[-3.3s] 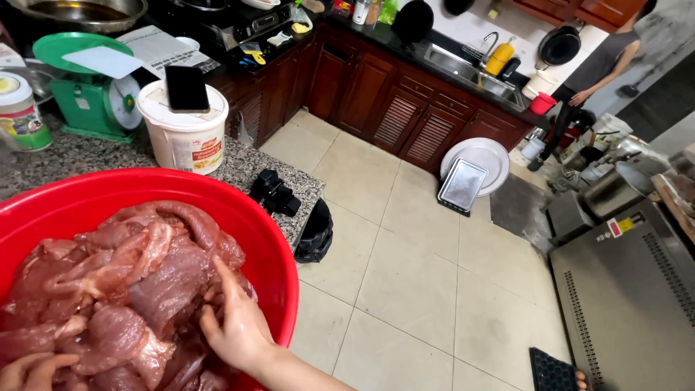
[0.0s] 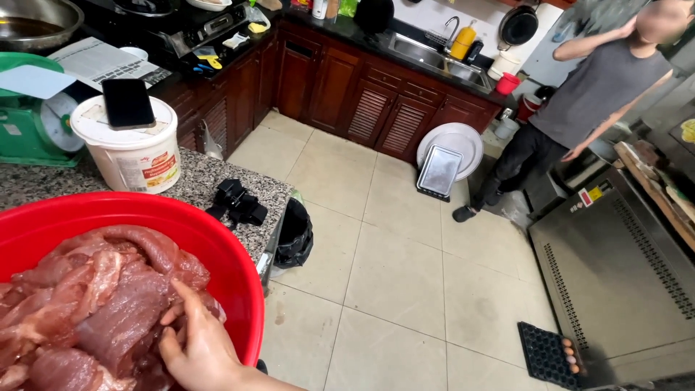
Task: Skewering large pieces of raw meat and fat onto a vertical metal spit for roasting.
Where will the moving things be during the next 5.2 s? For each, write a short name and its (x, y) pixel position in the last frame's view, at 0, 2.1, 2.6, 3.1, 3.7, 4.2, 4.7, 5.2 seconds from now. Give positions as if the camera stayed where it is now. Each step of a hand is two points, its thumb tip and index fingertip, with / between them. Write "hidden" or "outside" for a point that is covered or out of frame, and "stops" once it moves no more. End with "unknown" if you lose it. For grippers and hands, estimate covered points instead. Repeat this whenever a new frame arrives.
large slice of red raw meat: (71, 371) (71, 371) (71, 371) (71, 371) (71, 371) (71, 371) (71, 371) (68, 311)
right hand: (168, 335)/(175, 280) (173, 343)/(162, 328) (186, 345)/(171, 324) (191, 343)/(178, 318) (174, 359)/(162, 338) (171, 381)/(166, 379) outside outside/(48, 362)

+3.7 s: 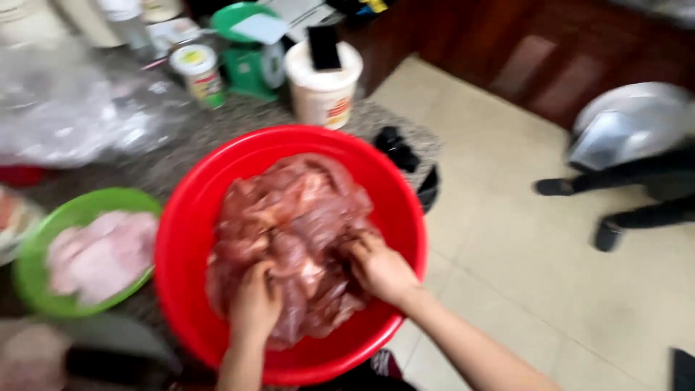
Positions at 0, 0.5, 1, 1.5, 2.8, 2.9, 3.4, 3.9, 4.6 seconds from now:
large slice of red raw meat: (291, 261) (291, 261) (291, 261) (304, 208) (264, 251) (267, 254) (296, 255) (246, 372) outside
left hand: (272, 283)/(271, 263) (281, 265)/(267, 242) (292, 221)/(279, 203) (276, 230)/(279, 224) (240, 248)/(240, 246) (239, 252)/(238, 244) (255, 276)/(253, 268) outside/(215, 350) outside
right hand: (350, 264)/(341, 247) (345, 279)/(340, 276) (343, 287)/(331, 280) (320, 267)/(320, 241) (286, 256)/(264, 233) (279, 262)/(279, 256) (282, 248)/(280, 248) (206, 325)/(176, 328) outside

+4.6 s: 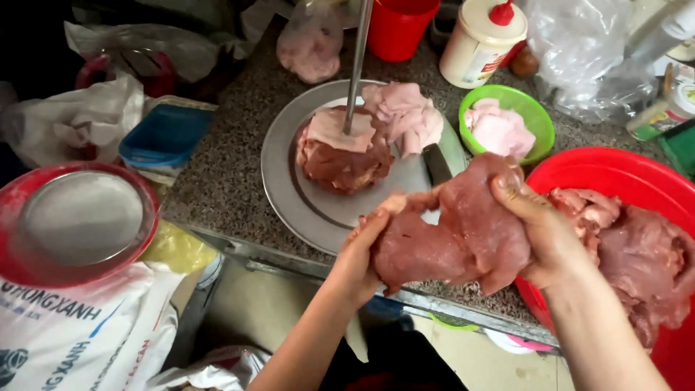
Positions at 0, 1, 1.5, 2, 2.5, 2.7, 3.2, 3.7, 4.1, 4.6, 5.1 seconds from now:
large slice of red raw meat: (456, 230) outside outside outside outside outside outside outside outside outside (328, 0)
wooden-handled knife: (438, 168) (438, 168) (438, 168) (438, 168) (438, 168) (444, 187) (468, 148) (379, 1) outside outside (451, 171)
left hand: (385, 209)/(397, 220) outside outside outside outside outside outside outside outside outside outside
right hand: (496, 183)/(488, 181) outside outside outside (412, 77)/(403, 82) (442, 210)/(466, 193) (460, 200)/(477, 184) (396, 91)/(396, 72) (381, 51)/(377, 42) (386, 80)/(387, 63) (445, 217)/(461, 199)

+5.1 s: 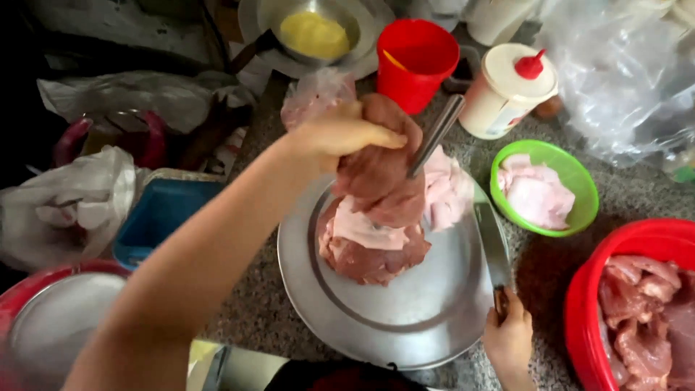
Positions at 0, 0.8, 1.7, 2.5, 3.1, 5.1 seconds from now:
large slice of red raw meat: (382, 163) (383, 196) (381, 224) (375, 230) stops
wooden-handled knife: (494, 258) (509, 304) stops
left hand: (405, 145)/(411, 147) (375, 163)/(365, 150) (363, 253)/(358, 248) (326, 230)/(320, 224) (358, 210)/(338, 209) unknown
right hand: (493, 312)/(508, 289) (433, 181)/(417, 170) (410, 222)/(410, 218) (414, 205)/(422, 202) (390, 183)/(401, 190) (424, 175)/(424, 180)

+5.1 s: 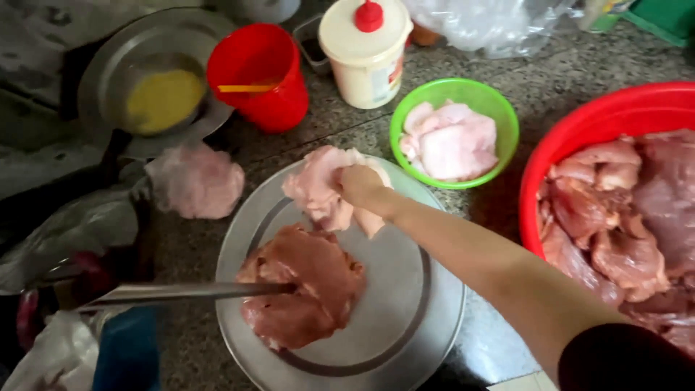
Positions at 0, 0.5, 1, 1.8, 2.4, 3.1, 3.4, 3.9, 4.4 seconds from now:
wooden-handled knife: (476, 280) (476, 280) (476, 280) (476, 280) (476, 280) (476, 280) (476, 280) (476, 280) (462, 260)
sheet of pale pork fat: (456, 147) (471, 138) (490, 105) (474, 131) (252, 357) (205, 293) (301, 292) (290, 295) (295, 291)
right hand: (335, 186)/(341, 188) (421, 156)/(454, 122) (491, 82)/(498, 91) (467, 129)/(464, 118) (256, 303)/(261, 290) (170, 225)/(193, 224) (316, 253)/(319, 246) (283, 241)/(300, 238) (452, 276)/(457, 248)

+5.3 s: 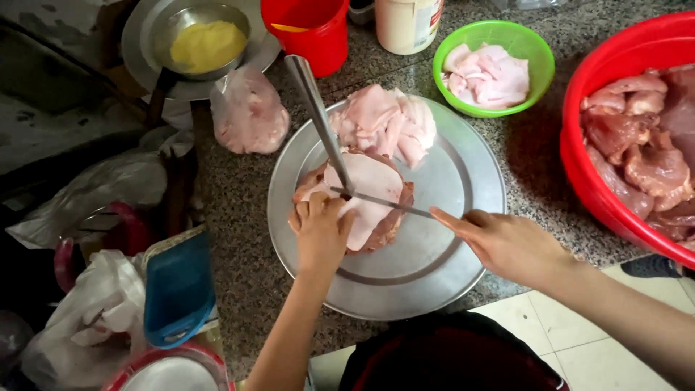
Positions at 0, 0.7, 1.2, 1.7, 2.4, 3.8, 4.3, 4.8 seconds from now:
wooden-handled knife: (418, 212) (450, 203) (481, 189) (486, 200) stops
sheet of pale pork fat: (358, 198) (353, 197) (354, 204) (346, 200) (348, 189) (351, 191) (366, 180) (366, 180)
folded chunk of red raw meat: (657, 172) (657, 172) (657, 172) (657, 172) (657, 172) (657, 172) (657, 172) (671, 154)
left hand: (352, 214)/(344, 207) (337, 208)/(315, 189) (344, 189)/(330, 179) (339, 160)/(330, 171) (369, 228)/(355, 212) (337, 237)/(329, 212) (367, 216)/(371, 214) (426, 218)/(420, 210)
right hand: (466, 240)/(434, 213) (504, 229)/(477, 207) (494, 227)/(496, 203) (365, 177)/(381, 162) (388, 213)/(380, 190) (417, 217)/(402, 201) outside (643, 183)/(655, 143)

